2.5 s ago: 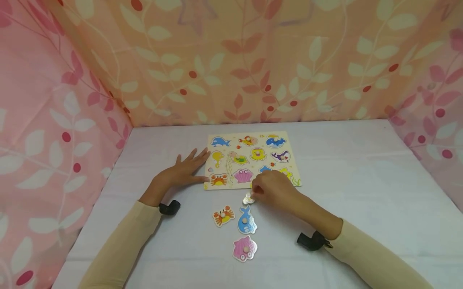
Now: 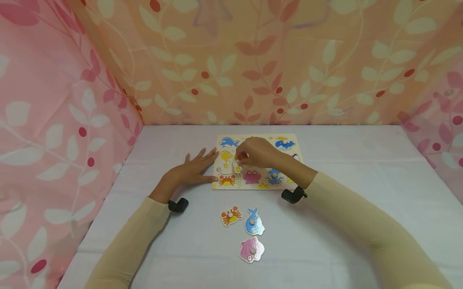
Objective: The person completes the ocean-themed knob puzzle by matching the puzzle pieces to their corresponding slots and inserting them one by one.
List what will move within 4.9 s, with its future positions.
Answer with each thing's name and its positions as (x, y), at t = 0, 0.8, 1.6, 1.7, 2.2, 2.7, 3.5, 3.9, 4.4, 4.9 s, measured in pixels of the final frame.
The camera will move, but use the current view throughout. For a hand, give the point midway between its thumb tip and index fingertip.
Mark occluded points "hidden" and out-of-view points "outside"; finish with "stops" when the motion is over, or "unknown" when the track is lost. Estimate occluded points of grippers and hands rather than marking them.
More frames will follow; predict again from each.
yellow seahorse puzzle piece: (238, 165) (226, 161) stops
right hand: (236, 164) (225, 159) (223, 159) (223, 159) (232, 155) (247, 177) (252, 216) (251, 224) (251, 226) (249, 221)

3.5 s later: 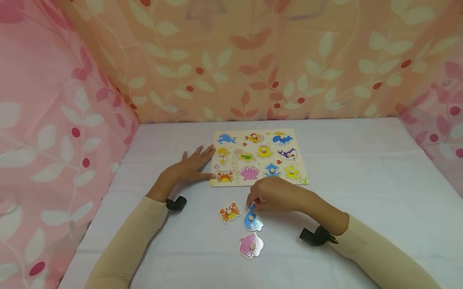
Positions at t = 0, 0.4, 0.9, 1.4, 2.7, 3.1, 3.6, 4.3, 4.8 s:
blue whale puzzle piece: (252, 218) (253, 220) (253, 220) (250, 217) (252, 212) (252, 208) (253, 190) (256, 164) (242, 145)
right hand: (250, 213) (249, 221) (248, 223) (247, 218) (250, 213) (249, 211) (251, 193) (256, 166) (241, 147)

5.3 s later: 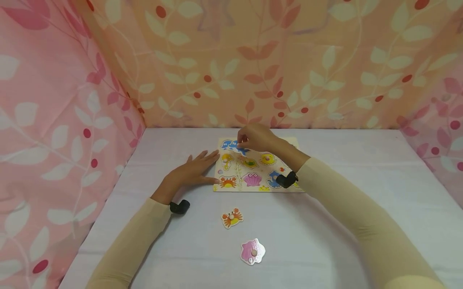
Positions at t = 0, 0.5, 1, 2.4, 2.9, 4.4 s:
right hand: (237, 148) (232, 144) (229, 143) (227, 144) (227, 143) (231, 199)

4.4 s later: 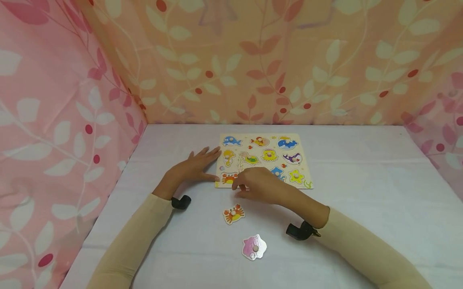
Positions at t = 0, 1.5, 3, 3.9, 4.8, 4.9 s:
orange crab puzzle piece: (234, 214) (233, 216) (237, 190) (230, 176) stops
right hand: (233, 196) (231, 218) (233, 192) (225, 179) stops

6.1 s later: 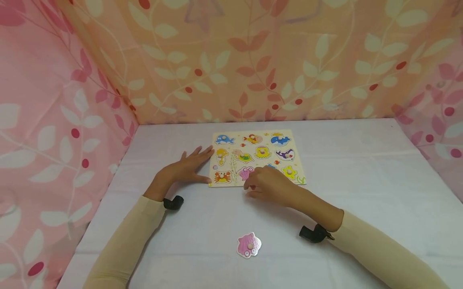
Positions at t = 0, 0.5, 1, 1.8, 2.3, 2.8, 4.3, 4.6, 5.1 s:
pink shell puzzle piece: (249, 245) (249, 245) (249, 245) (248, 241) (253, 207) (257, 204) (258, 208) (257, 205) (254, 192)
right hand: (245, 195) (249, 225) (247, 250) (247, 244) (254, 215) (255, 210) (255, 211) (254, 207) (252, 193)

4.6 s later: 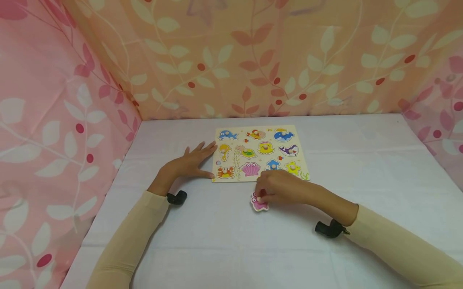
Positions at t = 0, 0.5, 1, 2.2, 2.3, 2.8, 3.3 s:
pink shell puzzle piece: (260, 201) (257, 188) (252, 172) stops
right hand: (257, 203) (255, 189) (253, 174) (248, 170) stops

